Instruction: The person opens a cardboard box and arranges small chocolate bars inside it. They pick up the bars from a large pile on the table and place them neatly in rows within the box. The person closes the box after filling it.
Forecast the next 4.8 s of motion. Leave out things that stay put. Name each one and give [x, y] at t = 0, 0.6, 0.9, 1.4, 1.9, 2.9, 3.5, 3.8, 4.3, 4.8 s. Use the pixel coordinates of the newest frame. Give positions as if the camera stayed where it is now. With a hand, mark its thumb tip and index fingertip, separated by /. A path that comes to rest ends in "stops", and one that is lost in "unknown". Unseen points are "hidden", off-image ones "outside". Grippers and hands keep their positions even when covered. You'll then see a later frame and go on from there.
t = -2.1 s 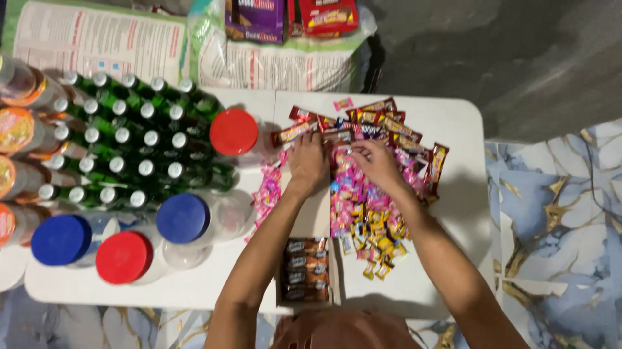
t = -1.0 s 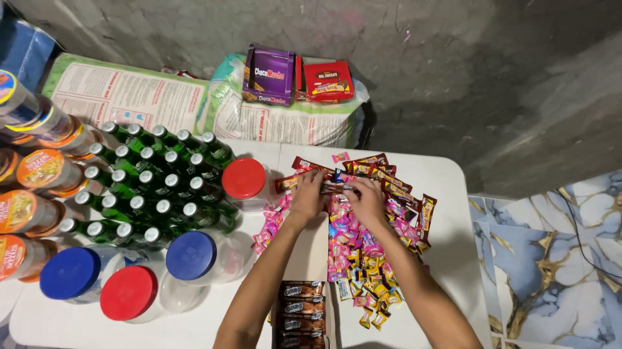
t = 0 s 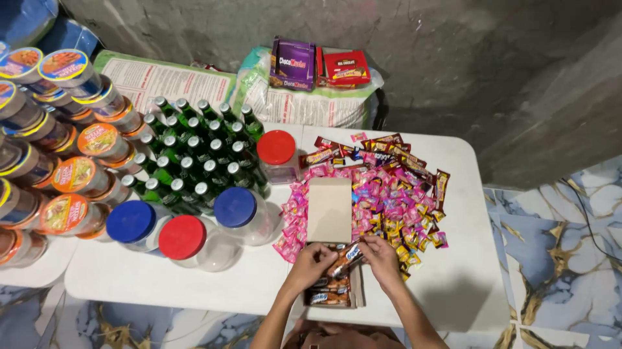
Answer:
brown chocolate bar: [345, 260] [322, 261] [328, 275] [332, 268] [330, 280] stops
left hand: [335, 256]/[331, 258] [322, 273]/[316, 257] [312, 274]/[309, 257] [313, 275]/[307, 266] [314, 246]/[310, 241] [316, 234]/[303, 216] [340, 181]/[332, 169] [366, 162]/[360, 155] [402, 166]/[393, 146] [393, 188]/[388, 181]
right hand: [361, 245]/[362, 240] [338, 279]/[336, 263] [346, 280]/[345, 273] [344, 274]/[344, 267] [342, 246]/[344, 243] [349, 235]/[356, 225] [384, 174]/[390, 172] [413, 163]/[415, 164] [422, 174]/[424, 171] [404, 196]/[411, 190]

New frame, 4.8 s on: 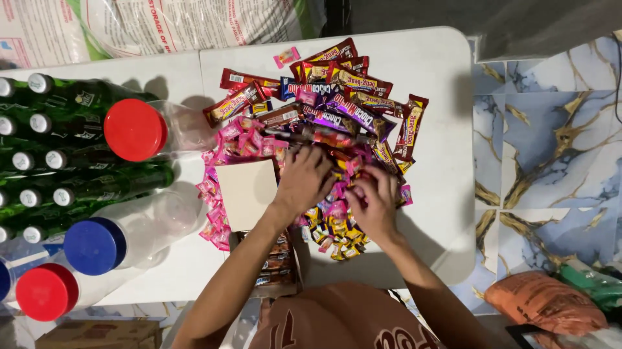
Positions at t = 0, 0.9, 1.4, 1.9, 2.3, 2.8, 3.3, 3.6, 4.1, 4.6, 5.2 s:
brown chocolate bar: hidden [295, 186] [294, 189] [310, 223] [292, 249] [251, 267] [233, 280] [239, 273] [240, 262] [245, 258] [247, 254]
left hand: [333, 180]/[326, 167] [324, 225]/[322, 212] [314, 227]/[314, 225] [299, 236]/[288, 221] [280, 247]/[277, 231] [240, 270]/[233, 252] [223, 291]/[215, 273] [223, 288]/[218, 276] [221, 274]/[212, 262] [226, 268]/[216, 258] [233, 269]/[237, 260]
right hand: [346, 192]/[356, 183] [298, 182]/[305, 171] [297, 189]/[290, 157] [333, 207]/[343, 195] [323, 234]/[322, 231] [284, 253]/[288, 253] [260, 273]/[262, 256] [266, 265]/[267, 254] [274, 252]/[276, 245] [276, 249]/[278, 243] [270, 262]/[271, 258]

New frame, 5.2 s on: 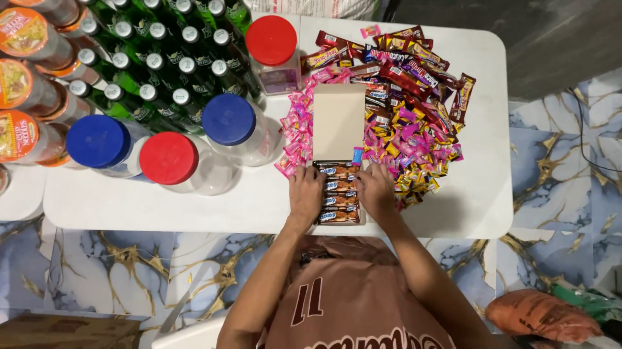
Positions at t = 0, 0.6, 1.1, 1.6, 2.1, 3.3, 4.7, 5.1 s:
brown chocolate bar: [377, 104] [377, 104] [377, 104] [377, 104] [392, 103] [398, 111] [340, 181] [341, 182]
left hand: [318, 186]/[323, 179] [323, 189]/[325, 172] [355, 147]/[357, 135] [406, 112]/[413, 89] [387, 108]/[391, 94] [400, 107]/[392, 111] [318, 191]/[320, 191] [318, 192]/[322, 184]
right hand: [356, 181]/[357, 177] [356, 182]/[354, 173] [377, 149]/[378, 144] [422, 104]/[425, 97] [407, 107]/[409, 100] [413, 125]/[419, 108] [356, 196]/[359, 188] [354, 197]/[354, 191]

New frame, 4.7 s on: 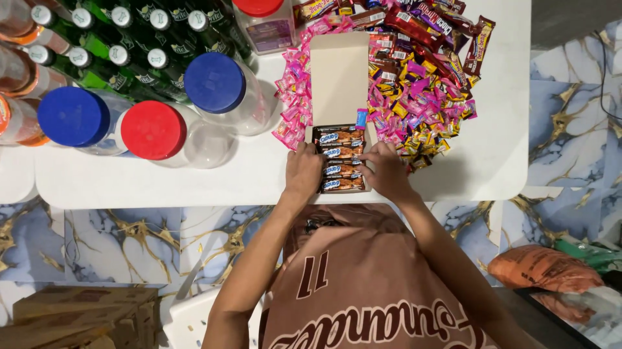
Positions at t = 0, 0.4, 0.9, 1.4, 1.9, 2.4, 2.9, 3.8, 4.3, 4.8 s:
brown chocolate bar: hidden hidden hidden hidden hidden [375, 69] [392, 60] [381, 103] [356, 146] [349, 174]
left hand: [318, 164]/[321, 163] [318, 166]/[323, 157] [323, 170]/[329, 162] [366, 114]/[366, 105] [375, 69]/[385, 55] [366, 69]/[371, 57] [382, 60]/[394, 39] [373, 110]/[372, 93] [345, 157]/[344, 136] [333, 183]/[338, 163]
right hand: [359, 168]/[362, 160] [357, 170]/[357, 163] [356, 171]/[354, 164] [383, 128]/[381, 120] [394, 66]/[393, 59] [385, 66]/[382, 48] [392, 61]/[398, 50] [407, 103]/[404, 100] [378, 145]/[378, 143] [371, 172]/[372, 164]

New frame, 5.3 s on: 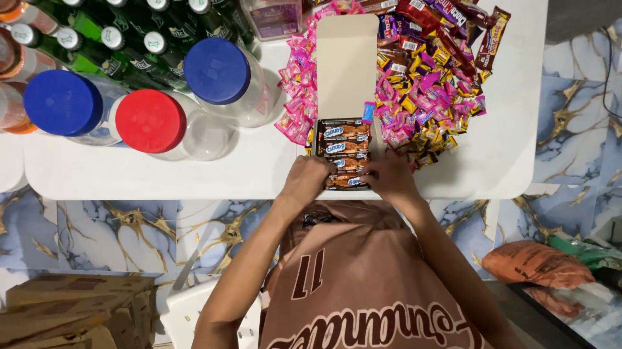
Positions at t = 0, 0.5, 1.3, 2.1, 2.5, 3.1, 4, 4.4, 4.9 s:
brown chocolate bar: [381, 4] [381, 4] [381, 4] [381, 4] [381, 4] [381, 14] [385, 86] [352, 125] [350, 135]
left hand: [322, 175]/[331, 174] [320, 179]/[329, 173] [329, 168]/[332, 159] [380, 95]/[389, 77] [377, 31]/[383, 8] [361, 35]/[364, 12] [363, 84]/[355, 67] [326, 121]/[325, 112] [327, 134]/[323, 127]
right hand: [361, 180]/[366, 174] [359, 176]/[365, 164] [363, 135]/[367, 113] [424, 78]/[426, 73] [408, 32]/[410, 24] [385, 30]/[384, 11] [404, 94]/[410, 79] [374, 129]/[380, 115] [369, 134]/[372, 126]

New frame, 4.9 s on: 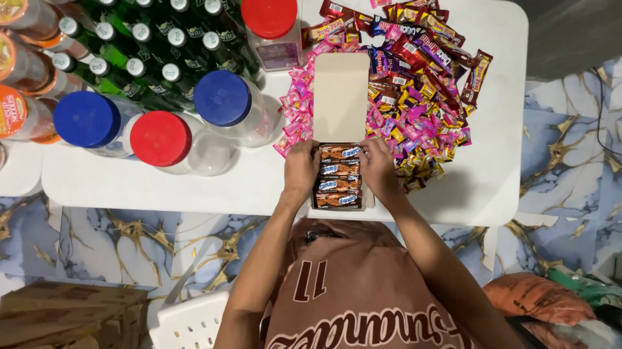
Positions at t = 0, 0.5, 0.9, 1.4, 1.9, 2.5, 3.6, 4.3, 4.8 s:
brown chocolate bar: [383, 100] [383, 100] [383, 100] [383, 100] [383, 100] [395, 97] [409, 114] [359, 145] [332, 154]
left hand: [320, 151]/[316, 145] [320, 150]/[317, 142] [315, 158]/[306, 148] [305, 152]/[300, 140] [372, 119]/[379, 101] [387, 105]/[394, 85] [395, 111]/[388, 100] [360, 147]/[350, 147] [314, 148]/[309, 139]
right hand: [359, 152]/[362, 145] [359, 156]/[358, 147] [365, 164]/[372, 153] [354, 164]/[361, 154] [402, 113]/[404, 110] [400, 107]/[401, 92] [429, 134]/[434, 120] [374, 128]/[379, 109] [351, 160]/[350, 149]

